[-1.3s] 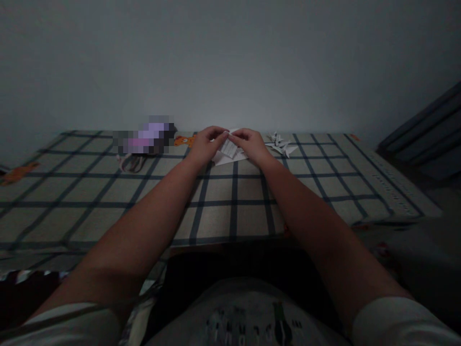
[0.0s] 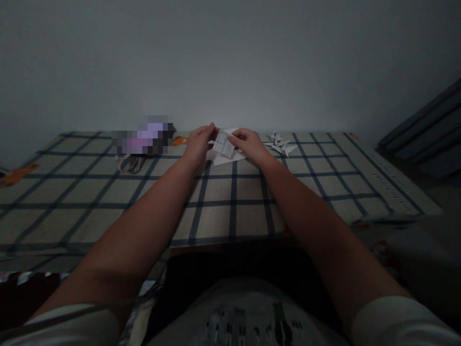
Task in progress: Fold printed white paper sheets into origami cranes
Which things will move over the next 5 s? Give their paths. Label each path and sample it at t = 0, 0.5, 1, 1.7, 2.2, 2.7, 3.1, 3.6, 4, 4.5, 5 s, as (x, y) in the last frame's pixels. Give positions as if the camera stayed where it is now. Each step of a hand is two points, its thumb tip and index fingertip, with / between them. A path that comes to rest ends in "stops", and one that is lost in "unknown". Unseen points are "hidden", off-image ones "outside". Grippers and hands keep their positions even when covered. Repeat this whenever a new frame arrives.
folded printed white paper: (224, 143) (222, 132) (224, 133) (225, 131) (223, 132) (226, 133) (226, 133) (229, 140) (228, 142) (221, 142) (219, 147)
left hand: (217, 123)/(218, 135) (222, 126)/(220, 131) (220, 131)/(216, 134) (217, 124)/(218, 133) (216, 122)/(215, 130) (227, 133)/(222, 140) (224, 126)/(222, 136) (227, 139)/(222, 145) (226, 135)/(224, 141) (219, 136)/(217, 136) (221, 139)/(220, 140)
right hand: (226, 136)/(229, 140) (230, 126)/(230, 134) (229, 128)/(232, 141) (233, 132)/(234, 138) (229, 134)/(233, 139) (227, 136)/(234, 141) (226, 135)/(234, 142) (230, 132)/(235, 137) (228, 131)/(233, 140) (223, 147)/(220, 135) (223, 144)/(223, 146)

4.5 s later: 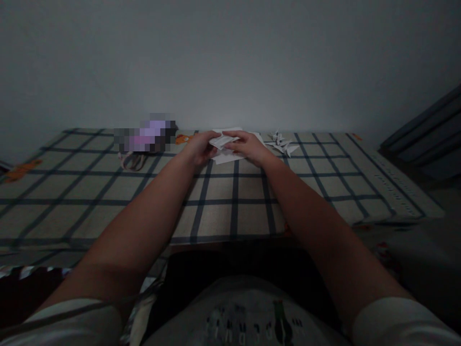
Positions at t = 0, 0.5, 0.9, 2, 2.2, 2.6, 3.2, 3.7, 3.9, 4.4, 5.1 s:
folded printed white paper: (223, 141) (221, 146) (228, 143) (234, 145) (231, 144) (222, 136) (222, 138) (225, 139) (227, 141) stops
left hand: (221, 134)/(220, 135) (223, 138)/(222, 139) (230, 132)/(230, 137) (233, 148)/(230, 126) (227, 145)/(223, 127) (223, 140)/(224, 134) (223, 142)/(225, 135) (233, 142)/(233, 138) (235, 141)/(233, 139) (232, 138)/(232, 138) (231, 144)/(231, 140)
right hand: (225, 146)/(222, 134) (225, 143)/(225, 145) (231, 133)/(233, 139) (237, 141)/(232, 138) (237, 139)/(233, 138) (231, 134)/(226, 131) (229, 139)/(225, 135) (228, 138)/(226, 131) (228, 140)/(224, 134) (231, 130)/(227, 140) (227, 138)/(225, 140)

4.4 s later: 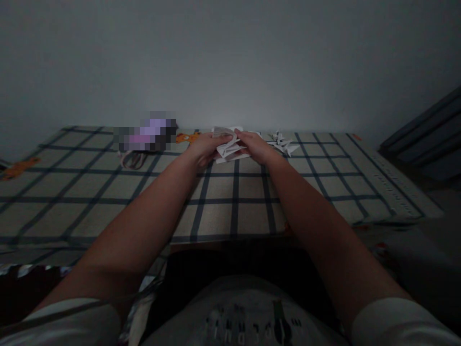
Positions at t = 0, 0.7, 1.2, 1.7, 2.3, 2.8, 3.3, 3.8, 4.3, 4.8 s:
left hand: (233, 137)/(232, 137) (231, 143)/(231, 139) (232, 144)/(233, 137) (233, 144)/(235, 133) (234, 148)/(235, 140) (234, 143)/(234, 137) (233, 140)/(232, 135) (231, 140)/(231, 138) (232, 143)/(230, 140) (230, 146)/(231, 142)
right hand: (231, 129)/(227, 139) (228, 137)/(226, 139) (229, 139)/(227, 139) (229, 139)/(227, 137) (229, 136)/(229, 138) (231, 136)/(232, 141) (229, 140)/(226, 140) stops

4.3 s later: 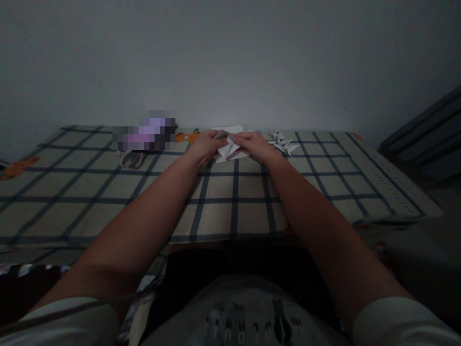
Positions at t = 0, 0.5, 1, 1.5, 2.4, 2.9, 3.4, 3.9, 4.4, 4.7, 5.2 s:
left hand: (231, 142)/(229, 140) (229, 145)/(231, 141) (232, 143)/(233, 139) (233, 137)/(230, 135) (231, 133)/(225, 134) (230, 129)/(226, 131) (232, 130)/(229, 130) (231, 125)/(231, 127) (229, 139)/(233, 127) (226, 138)/(232, 126) (230, 136)/(231, 134)
right hand: (229, 140)/(228, 141) (231, 140)/(230, 141) (230, 140)/(229, 138) (232, 138)/(234, 142) (228, 141)/(229, 143) (228, 142)/(228, 143) (227, 138)/(231, 140) (233, 134)/(233, 136) (233, 135)/(227, 132) (229, 136)/(225, 130) (229, 134)/(229, 136)

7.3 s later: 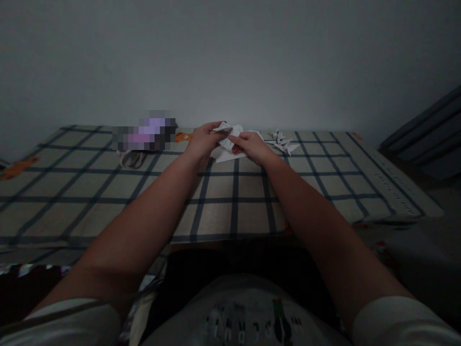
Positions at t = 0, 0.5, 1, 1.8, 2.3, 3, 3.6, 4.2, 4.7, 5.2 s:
folded printed white paper: (225, 136) (224, 136) (222, 135) (227, 140) (228, 140) (229, 141) stops
left hand: (230, 134)/(228, 126) (229, 133)/(223, 122) (228, 132)/(223, 120) (230, 138)/(226, 123) (230, 140)/(228, 123) (232, 140)/(231, 143) (235, 148)/(233, 150) stops
right hand: (227, 136)/(233, 147) (225, 140)/(231, 149) (225, 141)/(230, 149) (231, 134)/(233, 134) (228, 132)/(233, 134) (231, 134)/(233, 136) (233, 131)/(234, 136) (229, 136)/(233, 141) (229, 135)/(237, 139) (235, 123)/(240, 136)

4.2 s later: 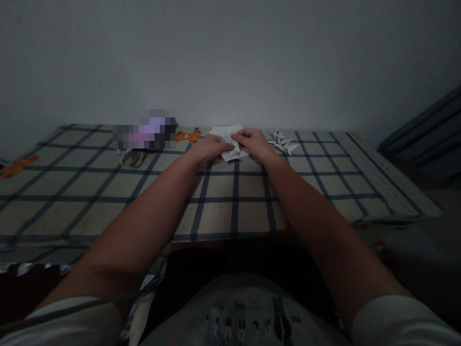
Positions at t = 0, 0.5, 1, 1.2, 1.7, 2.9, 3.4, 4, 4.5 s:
folded printed white paper: (231, 146) (231, 146) (232, 144) (225, 135) (228, 135) (234, 135) (232, 138) (233, 145) (233, 147)
left hand: (235, 148)/(232, 149) (237, 147)/(234, 149) (236, 147)/(233, 148) (229, 132)/(228, 136) (232, 134)/(229, 137) (234, 128)/(234, 134) (231, 131)/(228, 135) (234, 138)/(230, 143) (235, 143)/(231, 147)
right hand: (229, 135)/(233, 140) (230, 135)/(237, 139) (236, 123)/(240, 135) (231, 133)/(234, 134) stops

